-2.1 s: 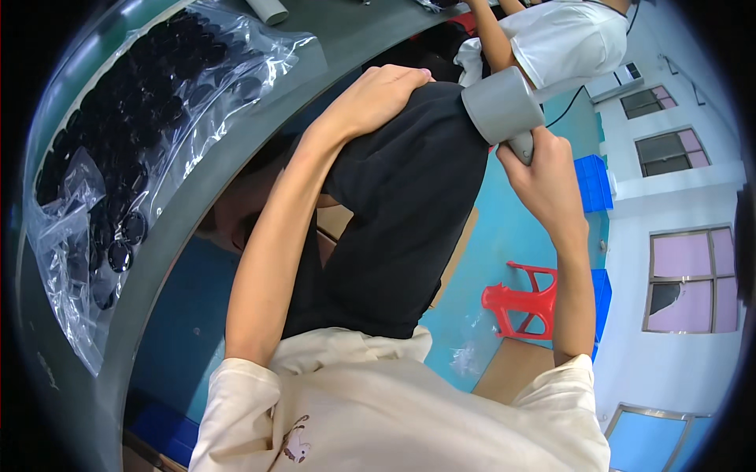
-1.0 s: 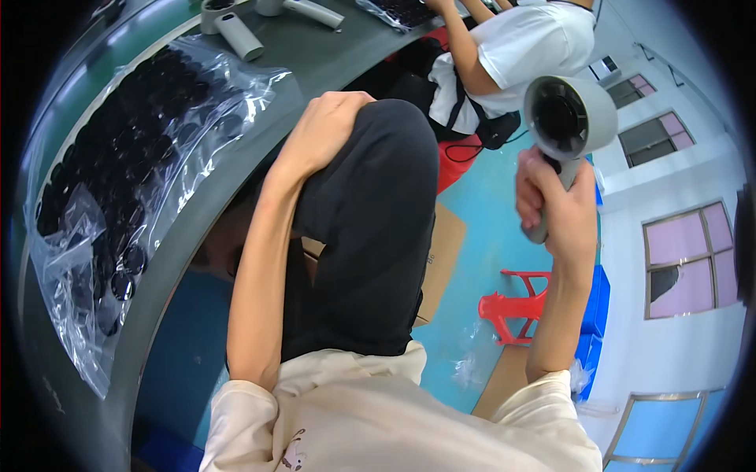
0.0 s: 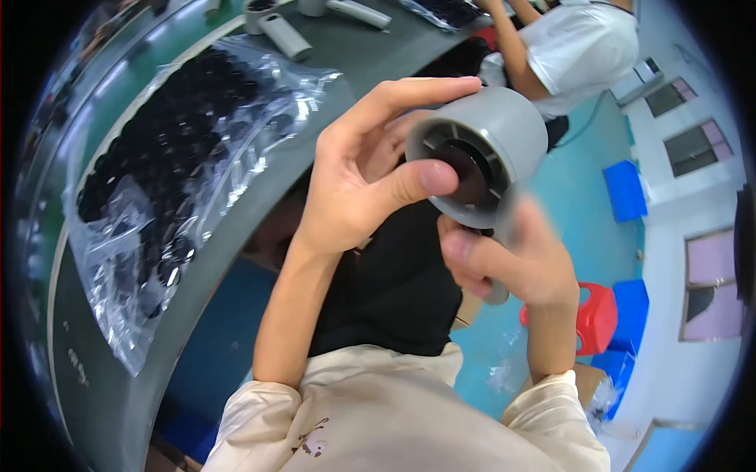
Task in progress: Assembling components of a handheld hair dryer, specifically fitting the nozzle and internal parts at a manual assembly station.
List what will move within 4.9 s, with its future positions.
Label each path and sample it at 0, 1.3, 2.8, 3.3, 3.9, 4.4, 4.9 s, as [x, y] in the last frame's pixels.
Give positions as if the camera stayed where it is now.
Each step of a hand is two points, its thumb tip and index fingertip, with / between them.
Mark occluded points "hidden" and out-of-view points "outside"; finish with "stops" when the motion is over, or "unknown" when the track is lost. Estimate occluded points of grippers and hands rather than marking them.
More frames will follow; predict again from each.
gray handheld dryer body: [482, 183] [308, 177] [60, 184] [35, 225] stops
gray handheld dryer body: [343, 7] [343, 7] [343, 7] [353, 8] [291, 17] [286, 30] [302, 40]
left hand: [461, 182]/[456, 77] [196, 155]/[209, 86] [44, 183]/[48, 184] [34, 188]/[32, 188] outside [250, 16]/outside [255, 48]/outside
right hand: [446, 244]/[446, 223] [394, 148]/[280, 228] outside [348, 21]/[362, 2] [286, 78]/[314, 33] [280, 97]/[302, 46] [308, 96]/[342, 40]

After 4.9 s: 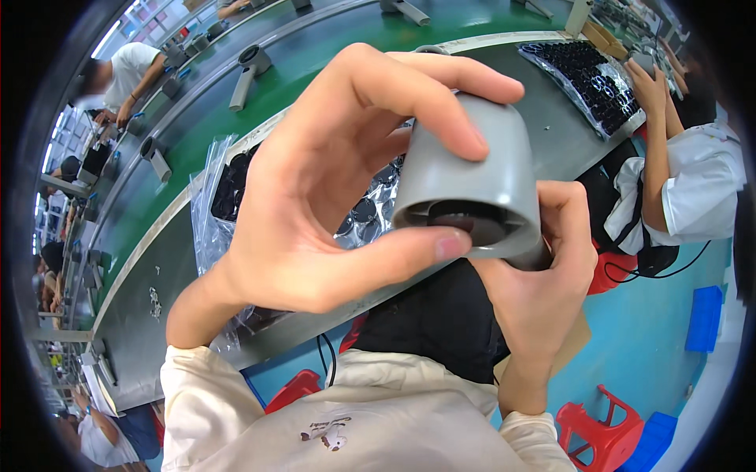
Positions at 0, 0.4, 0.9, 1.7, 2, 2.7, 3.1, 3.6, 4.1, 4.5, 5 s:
gray handheld dryer body: [484, 201] [496, 272] [614, 323] [614, 301] [630, 287] [574, 357] [519, 319] [494, 307] [307, 215] [229, 81] [216, 107]
left hand: [448, 237]/[463, 117] [469, 253]/[495, 131] [664, 196]/[657, 209] [566, 222]/[561, 226] [560, 225]/[561, 224] [605, 369]/[630, 260] [500, 242]/[546, 199] [395, 253]/[460, 185] [265, 156]/[262, 120] [217, 60]/[215, 63] [257, 53]/[247, 62]
right hand: [469, 232]/[515, 196] [472, 322]/[474, 277] [591, 361]/[579, 350] [639, 340]/[653, 332] [644, 333]/[652, 336] [539, 401]/[532, 397] [520, 348]/[474, 370] [527, 287]/[452, 351] [376, 295]/[353, 279] [427, 186]/[419, 187] [408, 71]/[406, 72]

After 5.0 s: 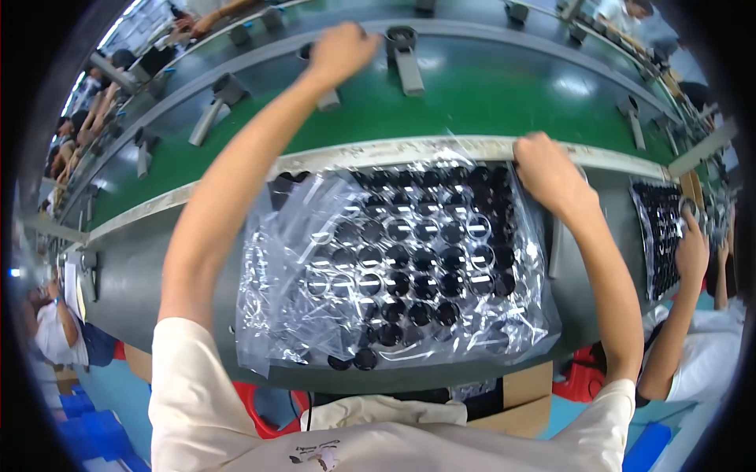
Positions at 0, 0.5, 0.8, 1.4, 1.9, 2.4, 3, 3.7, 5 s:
gray handheld dryer body: [405, 58] [391, 47] [228, 106] [190, 374] [217, 375] [239, 374] [228, 382] [252, 376] [248, 385]
left hand: [368, 40]/[351, 42] [391, 49]/[383, 56] [227, 105]/[234, 112] [235, 372]/[229, 347] [268, 381]/[251, 350] [273, 385]/[251, 359] [266, 393]/[244, 363] [279, 396]/[254, 374] [247, 393]/[266, 362]
right hand: [526, 158]/[523, 156] [526, 152]/[522, 145] [532, 160]/[532, 151] [530, 135]/[527, 125] [282, 367]/[273, 369] [287, 376]/[272, 375] [275, 392]/[258, 393] [267, 379]/[259, 375] [400, 276]/[422, 266]

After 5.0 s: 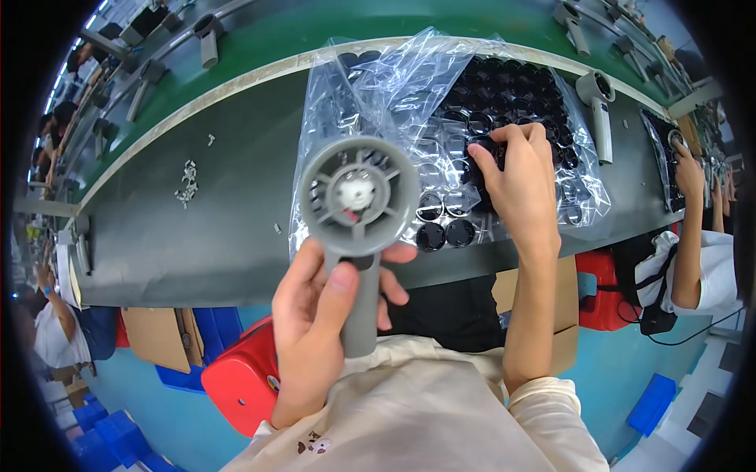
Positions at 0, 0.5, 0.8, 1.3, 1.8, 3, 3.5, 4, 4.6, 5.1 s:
gray handheld dryer body: [357, 236] [349, 230] [404, 217] [394, 209] [414, 225] [408, 228] [405, 228] [406, 229] [388, 224] [420, 199]
round black cap: hidden [523, 140] [511, 180] [494, 181] [499, 185] [454, 188] [429, 180] [449, 182] [415, 185] [426, 227]
left hand: [343, 263]/[362, 222] [307, 240]/[364, 215] [391, 232]/[406, 188] [385, 223]/[364, 159] [434, 272]/[368, 177] [428, 271]/[364, 184] [412, 255]/[387, 190] [417, 255]/[375, 182] [400, 257]/[365, 182] [381, 278]/[307, 170]
right hand: [482, 146]/[502, 137] [506, 137]/[524, 138] [499, 180]/[522, 161] [496, 217]/[506, 130] [480, 247]/[520, 142] [448, 239]/[446, 163] [442, 216]/[435, 171] [465, 221]/[454, 154] [437, 218]/[424, 144] [424, 245]/[459, 111]

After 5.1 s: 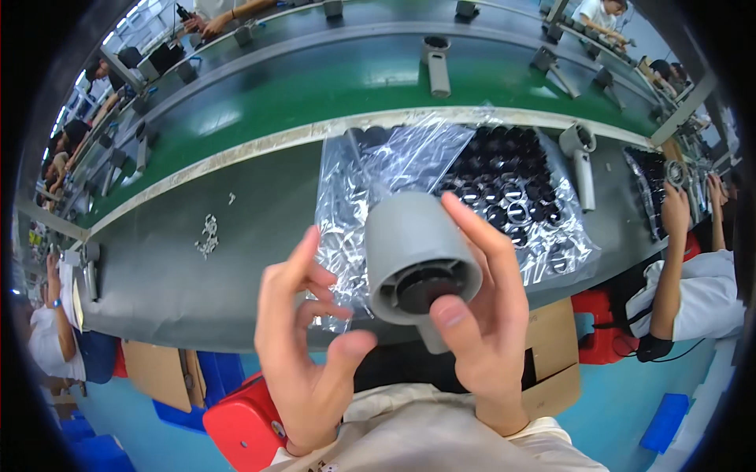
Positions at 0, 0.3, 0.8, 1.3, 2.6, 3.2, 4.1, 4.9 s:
gray handheld dryer body: [423, 269] [432, 279] [527, 259] [551, 262] [526, 272] [562, 311] [517, 306] [439, 397]
round black cap: [428, 289] [436, 312] [530, 285] [546, 287] [552, 282] [559, 336] [513, 322] [525, 346]
left hand: [395, 327]/[335, 243] [444, 321]/[379, 225] [535, 295]/[508, 227] [561, 287]/[531, 230] [557, 287]/[514, 223] [556, 371]/[559, 270] [530, 332]/[501, 251] [452, 420]/[463, 398]
right hand: [426, 302]/[452, 198] [426, 327]/[465, 210] [535, 303]/[537, 220] [544, 295]/[554, 220] [551, 293]/[565, 239] [593, 345]/[566, 247] [496, 340]/[532, 247] [433, 417]/[446, 385]

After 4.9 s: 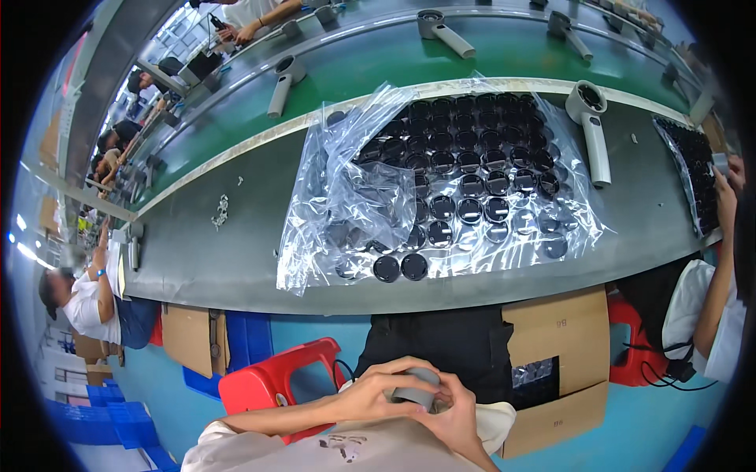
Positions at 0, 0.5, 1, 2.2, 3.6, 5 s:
gray handheld dryer body: [415, 387] [473, 314] [458, 306] [621, 384] hidden [362, 306]
round black cap: [454, 327] [471, 347] [462, 297] [640, 358] hidden [415, 268]
left hand: [420, 415]/[436, 392] [458, 354]/[471, 272] [418, 300]/[438, 204] [605, 280]/[609, 287] [661, 325]/[678, 308] [332, 167]/[350, 167]
right hand: [408, 409]/[429, 377] [453, 359]/[520, 260] [480, 300]/[501, 231] [612, 382]/[595, 370] [643, 459]/[654, 439] [395, 269]/[383, 179]

